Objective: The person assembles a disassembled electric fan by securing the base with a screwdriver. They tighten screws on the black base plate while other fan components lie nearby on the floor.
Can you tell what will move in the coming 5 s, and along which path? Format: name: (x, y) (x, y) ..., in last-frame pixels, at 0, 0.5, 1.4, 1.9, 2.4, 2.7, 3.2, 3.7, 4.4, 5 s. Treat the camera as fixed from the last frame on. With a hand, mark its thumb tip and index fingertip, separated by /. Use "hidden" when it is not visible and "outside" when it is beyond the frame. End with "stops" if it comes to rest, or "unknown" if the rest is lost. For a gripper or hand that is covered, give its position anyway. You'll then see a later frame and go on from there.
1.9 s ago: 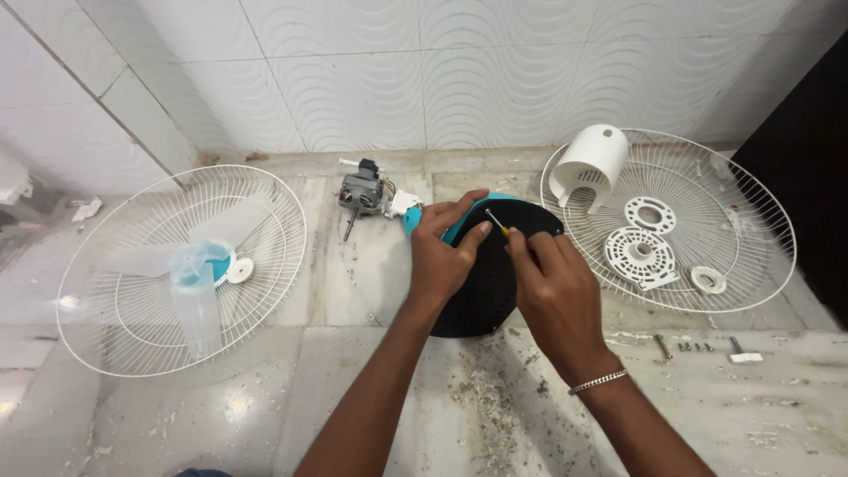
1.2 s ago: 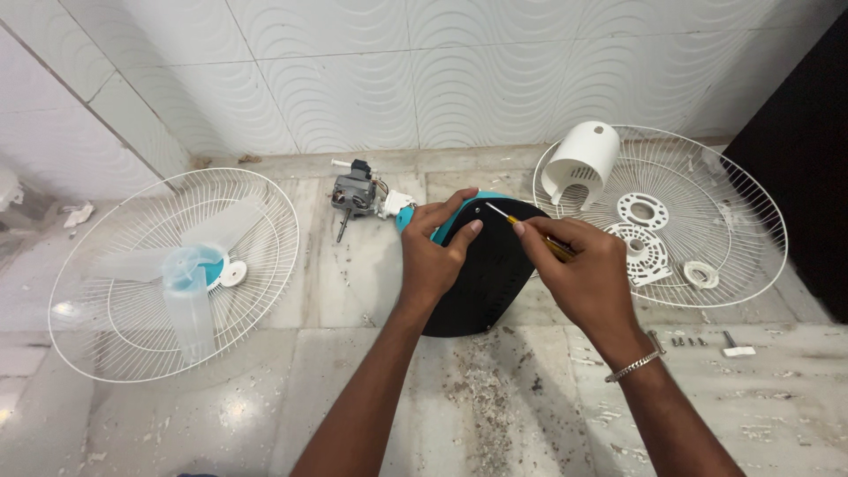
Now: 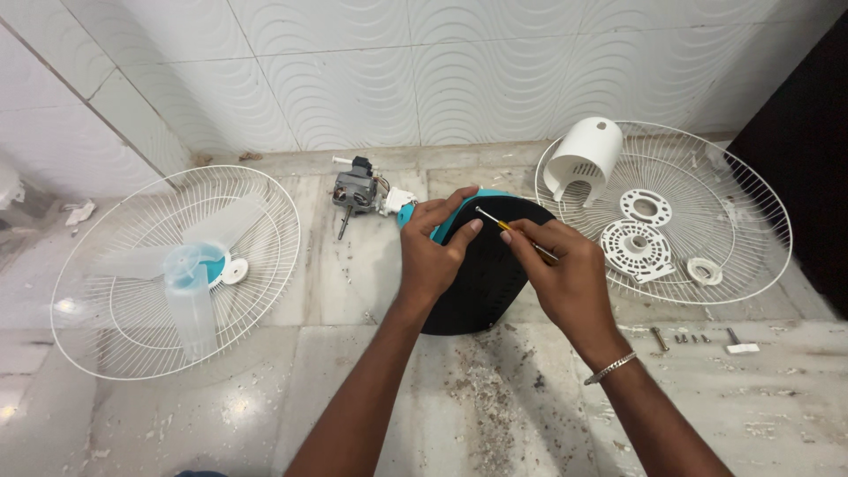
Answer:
yellow-handled screwdriver: (513, 232) (515, 232) (513, 234) (512, 235) (503, 233) (534, 222) (515, 231) (513, 234) (505, 231) (527, 227)
right hand: (509, 237)/(511, 221) (509, 242)/(515, 223) (515, 239)/(518, 236) (511, 239)/(515, 235) (507, 251)/(506, 234) (526, 227)/(536, 218) (515, 236)/(521, 232) (510, 238)/(516, 235) (511, 245)/(509, 232) (524, 232)/(527, 227)

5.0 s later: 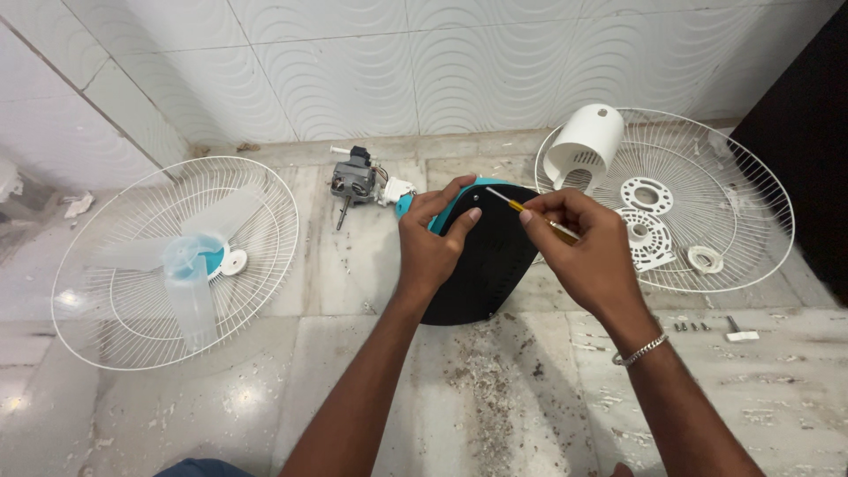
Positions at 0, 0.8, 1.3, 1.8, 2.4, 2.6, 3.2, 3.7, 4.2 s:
yellow-handled screwdriver: (529, 213) (514, 221) (514, 221) (507, 215) (539, 207) (541, 206) (524, 220) (521, 223) (516, 222)
right hand: (525, 219)/(528, 214) (513, 228)/(515, 222) (510, 226)/(516, 220) (513, 233)/(511, 217) (528, 214)/(538, 199) (534, 213)/(543, 196) (524, 227)/(526, 220) (519, 226)/(521, 222) (513, 226)/(517, 222)

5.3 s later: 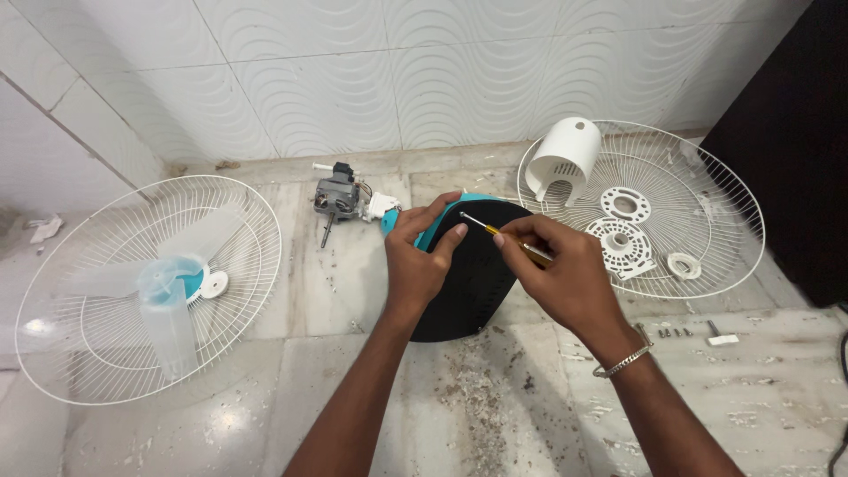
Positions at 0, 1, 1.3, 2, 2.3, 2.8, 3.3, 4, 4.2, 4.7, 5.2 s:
yellow-handled screwdriver: (504, 240) (503, 236) (504, 237) (500, 239) (496, 238) (502, 238) (503, 237) (505, 236) (502, 236) (491, 235) (520, 226)
right hand: (502, 244)/(508, 235) (502, 244)/(505, 235) (502, 242)/(501, 234) (497, 243)/(497, 242) (493, 243)/(494, 240) (494, 248)/(505, 232) (494, 243)/(501, 232) (500, 240)/(503, 235) (497, 241)/(500, 229) (490, 249)/(498, 239) (513, 235)/(518, 222)

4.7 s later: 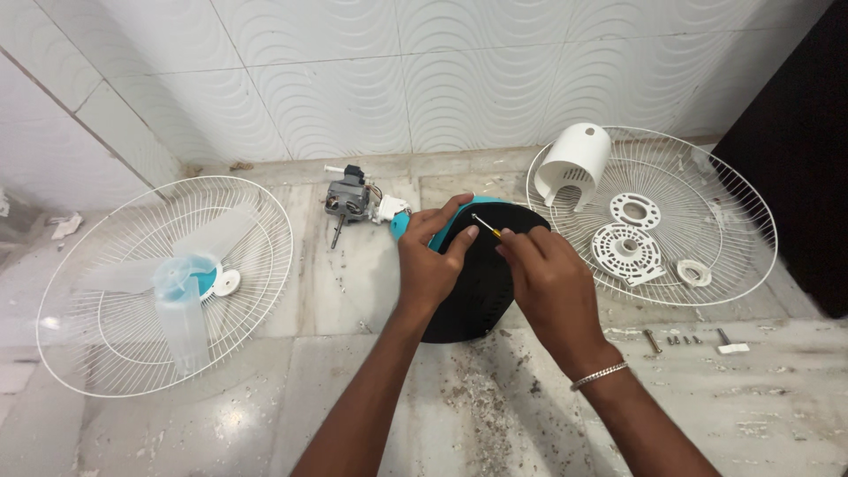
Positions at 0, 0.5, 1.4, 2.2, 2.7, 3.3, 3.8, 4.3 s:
yellow-handled screwdriver: (501, 236) (530, 227) (528, 227) (515, 237) (513, 239) (496, 231) (515, 238) (513, 236)
right hand: (501, 250)/(508, 240) (523, 236)/(529, 223) (524, 232)/(527, 219) (514, 241)/(517, 231) (513, 242)/(515, 235) (511, 252)/(501, 228) (514, 239)/(520, 235) (510, 239)/(514, 232)

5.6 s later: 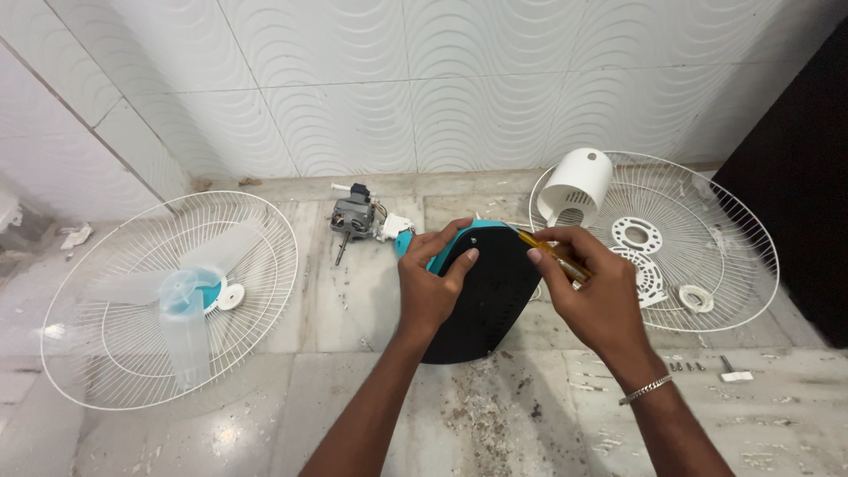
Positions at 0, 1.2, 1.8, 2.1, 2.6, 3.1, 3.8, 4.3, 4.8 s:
yellow-handled screwdriver: (545, 249) (514, 266) (506, 265) (503, 262) (531, 254) (514, 264) (505, 260) (533, 254) (515, 261)
right hand: (535, 258)/(540, 240) (511, 270)/(513, 266) (506, 267)/(505, 273) (501, 277)/(509, 269) (529, 258)/(536, 253) (514, 265)/(517, 266) (505, 277)/(511, 264) (527, 263)/(536, 253) (514, 264)/(519, 260)

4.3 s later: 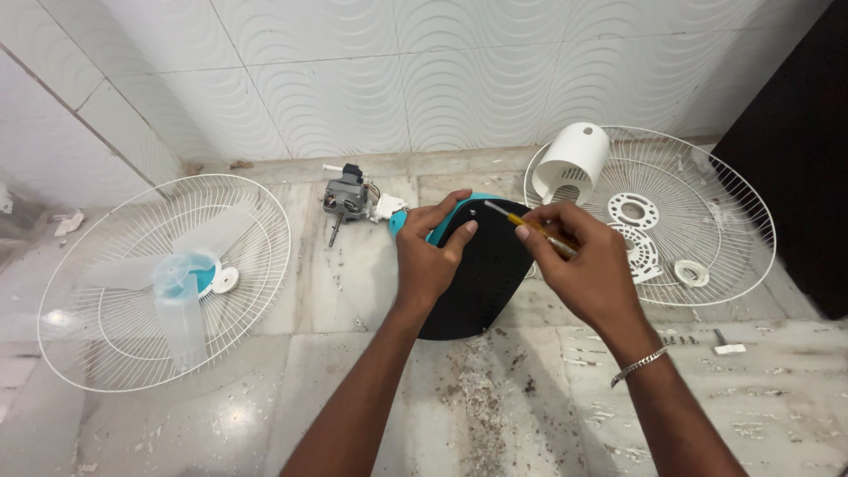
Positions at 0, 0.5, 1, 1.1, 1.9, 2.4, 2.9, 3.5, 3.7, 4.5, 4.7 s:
yellow-handled screwdriver: (529, 227) (511, 235) (499, 234) (496, 233) (509, 239) (508, 237) (499, 240) (518, 230) (520, 230) (504, 235) (504, 237)
right hand: (523, 236)/(532, 226) (510, 237)/(514, 234) (500, 250)/(505, 238) (501, 252)/(504, 236) (506, 240)/(513, 235) (507, 237)/(510, 243) (502, 238)/(498, 253) (512, 235)/(521, 225) (514, 234)/(521, 226) (508, 237)/(510, 243) (507, 238)/(510, 250)

